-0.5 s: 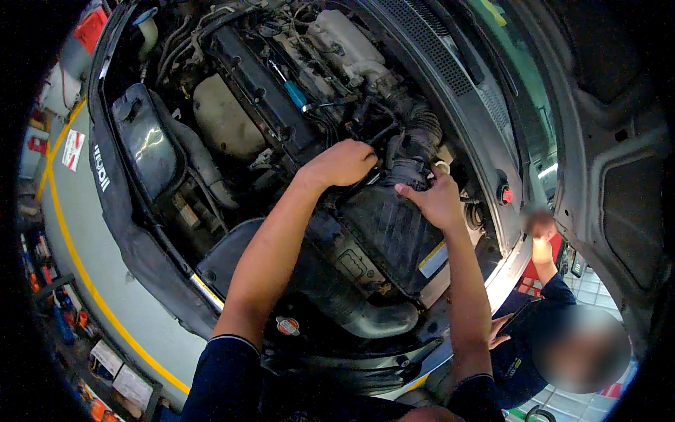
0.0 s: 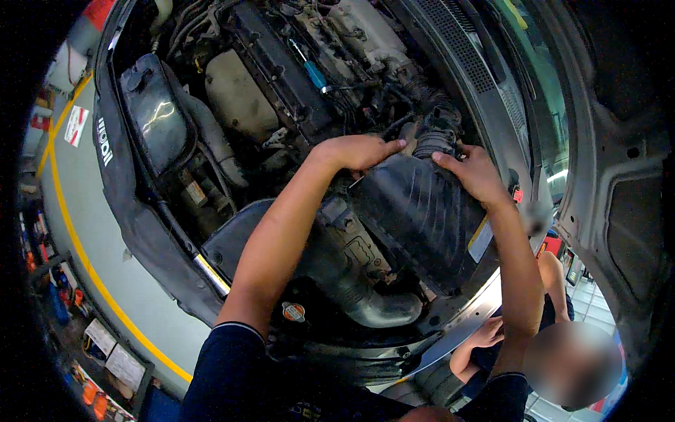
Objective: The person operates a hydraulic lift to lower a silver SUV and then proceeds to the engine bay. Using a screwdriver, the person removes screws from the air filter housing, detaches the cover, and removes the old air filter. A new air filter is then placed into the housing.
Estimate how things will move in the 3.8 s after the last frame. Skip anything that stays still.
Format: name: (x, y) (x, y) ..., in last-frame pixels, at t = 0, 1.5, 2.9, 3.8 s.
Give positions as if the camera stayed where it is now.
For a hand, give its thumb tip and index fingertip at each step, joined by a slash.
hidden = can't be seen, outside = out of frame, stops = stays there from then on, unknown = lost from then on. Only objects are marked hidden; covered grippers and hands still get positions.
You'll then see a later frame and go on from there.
black plastic air filter housing cover: (424, 214) (266, 33) (300, 42) (389, 74)
left hand: (394, 147)/(390, 157) (207, 54)/(222, 48) (297, 43)/(272, 25) (389, 93)/(386, 85)
right hand: (438, 158)/(452, 151) (242, 34)/(283, 17) (347, 169)/(348, 165) (398, 164)/(399, 161)

